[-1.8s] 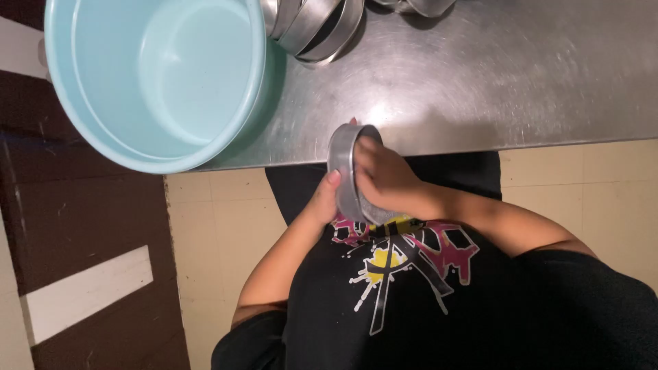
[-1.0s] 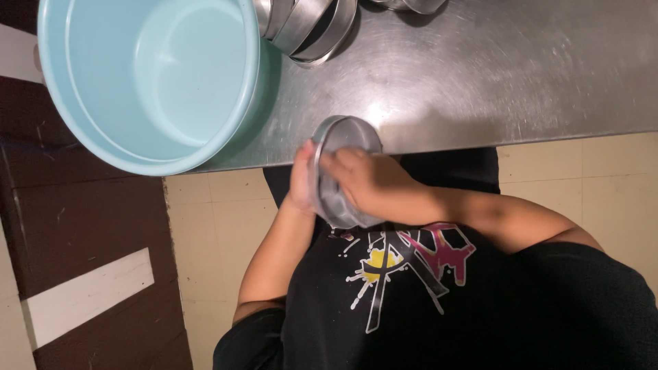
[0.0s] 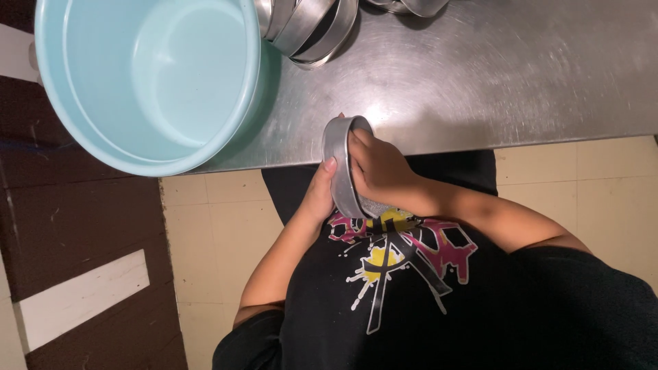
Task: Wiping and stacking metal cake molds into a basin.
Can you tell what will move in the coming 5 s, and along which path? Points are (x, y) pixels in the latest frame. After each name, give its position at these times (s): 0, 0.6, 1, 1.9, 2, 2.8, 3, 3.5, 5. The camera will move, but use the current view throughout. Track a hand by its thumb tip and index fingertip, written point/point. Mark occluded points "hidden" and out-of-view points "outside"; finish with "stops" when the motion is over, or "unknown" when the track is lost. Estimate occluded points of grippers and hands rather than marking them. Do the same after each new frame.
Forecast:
gray wiping cloth: (372, 206) (366, 211) (357, 204) (360, 193) (358, 192) (358, 193) (350, 187) (353, 181) (355, 173)
oval metal cake mold: (347, 166) (343, 169) (347, 172) (346, 168) (347, 167) (349, 164) (352, 160) (351, 154) (352, 145)
left hand: (329, 158)/(348, 134) (315, 138)/(350, 142) (313, 155)/(349, 112) (329, 180)/(337, 128) (328, 181)/(336, 129) (340, 187)/(335, 130) (332, 197)/(333, 137) (334, 197)/(326, 141) (335, 183)/(319, 124)
right hand: (352, 162)/(344, 141) (355, 198)/(329, 193) (352, 179)/(340, 167) (355, 162)/(344, 142) (355, 162)/(343, 143) (355, 165)/(340, 150) (353, 170)/(338, 154) (358, 158)/(339, 136) (359, 148)/(345, 122)

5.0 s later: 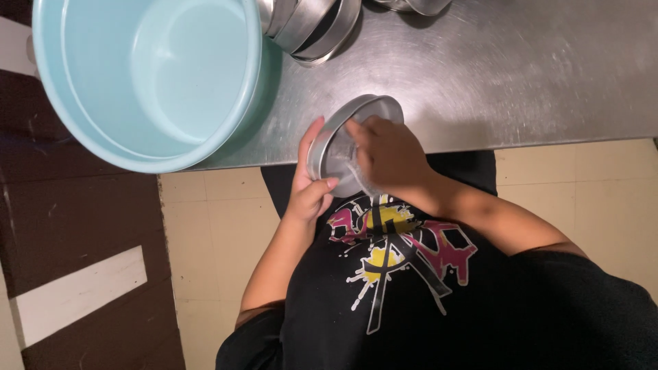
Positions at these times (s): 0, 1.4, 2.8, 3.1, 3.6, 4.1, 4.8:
light blue plastic basin: (147, 64) (147, 64) (147, 64) (147, 64) (147, 64) (147, 64) (138, 88)
gray wiping cloth: (356, 173) (349, 200) (444, 127) (434, 125) stops
oval metal cake mold: (354, 145) (357, 173) (305, 69) outside hidden hidden hidden
left hand: (336, 183)/(321, 123) (319, 150)/(347, 130) (254, 94)/(247, 64) (246, 23)/outside outside unknown
right hand: (361, 148)/(347, 121) (347, 195)/(320, 191) (469, 94)/(458, 88) (456, 99)/(443, 90) (456, 97)/(442, 89) (455, 98)/(442, 88) (462, 96)/(448, 87)

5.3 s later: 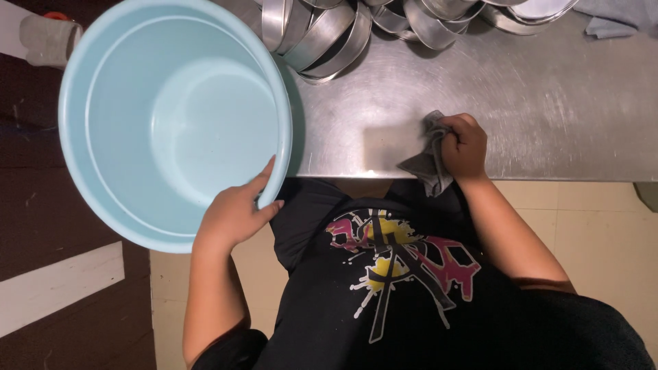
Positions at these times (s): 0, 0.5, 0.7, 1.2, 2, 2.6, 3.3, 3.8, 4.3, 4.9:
light blue plastic basin: (176, 124) (192, 130) (191, 130) (193, 129) (197, 122) (202, 121) (198, 132) stops
gray wiping cloth: (430, 155) (431, 153) (430, 153) (425, 153) (381, 147) (380, 148) (381, 148) (380, 148) (380, 147) (369, 146)
oval metal cake mold: hidden hidden hidden hidden hidden hidden hidden hidden (260, 49) (149, 87)
left hand: (279, 206)/(275, 157) (293, 225)/(290, 171) (290, 226)/(291, 173) (287, 225)/(291, 172) (285, 226)/(293, 171) (292, 214)/(284, 161) (337, 34)/outside (329, 12)/(308, 5) (296, 44)/(266, 28) (150, 98)/(149, 117)
right hand: (453, 132)/(443, 124) (455, 131)/(444, 121) (454, 130)/(443, 121) (436, 131)/(429, 123) (379, 119)/(372, 105) (378, 119)/(372, 107) (377, 118)/(373, 108) (380, 117)/(374, 106) (379, 116)/(373, 106) (364, 125)/(367, 97)

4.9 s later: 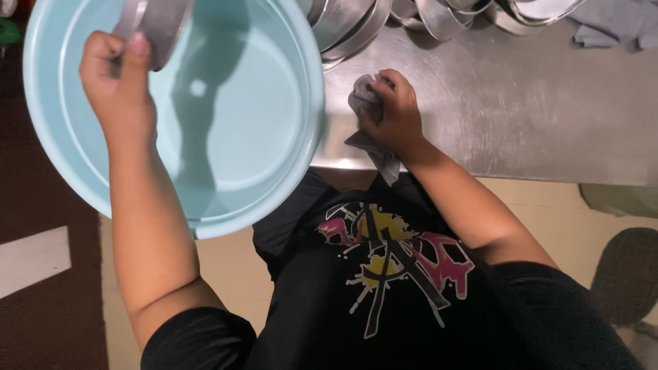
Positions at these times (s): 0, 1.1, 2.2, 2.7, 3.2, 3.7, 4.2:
oval metal cake mold: (154, 23) (180, 64) (180, 56) stops
oval metal cake mold: hidden hidden hidden hidden (205, 107) (227, 132) (231, 121)
left hand: (137, 39)/(130, 64) (134, 65)/(185, 78) unknown
right hand: (366, 109)/(376, 80) (381, 104)/(376, 82) (381, 101)/(378, 86) stops

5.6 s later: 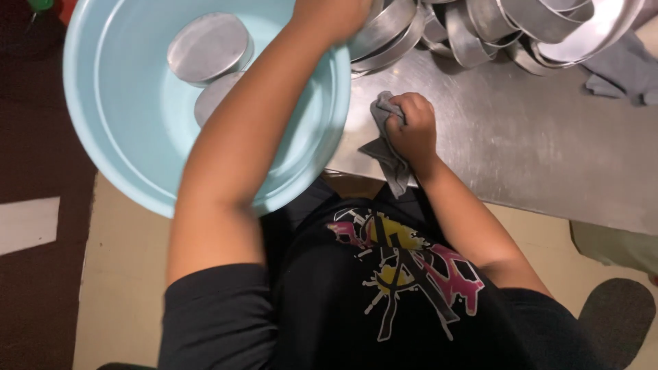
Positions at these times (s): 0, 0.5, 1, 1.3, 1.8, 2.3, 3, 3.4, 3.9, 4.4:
oval metal cake mold: hidden hidden hidden (266, 123) (282, 137) (277, 142) (276, 147) (265, 153) stops

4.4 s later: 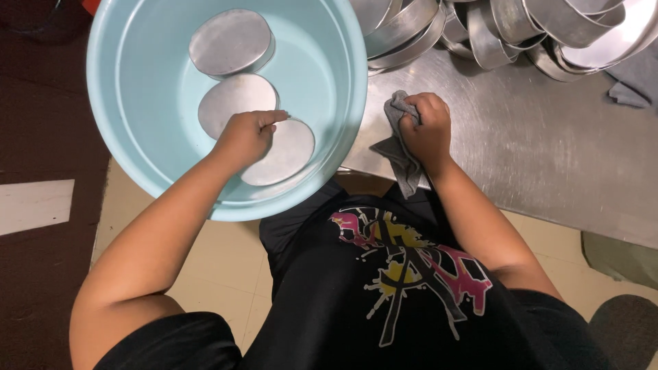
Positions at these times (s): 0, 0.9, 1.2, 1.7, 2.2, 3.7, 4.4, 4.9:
left hand: (274, 127)/(285, 119) (267, 125)/(232, 83) (267, 126)/(234, 84) (275, 153)/(238, 84) (296, 162)/(301, 103) (269, 77)/(234, 16) (328, 10)/outside unknown

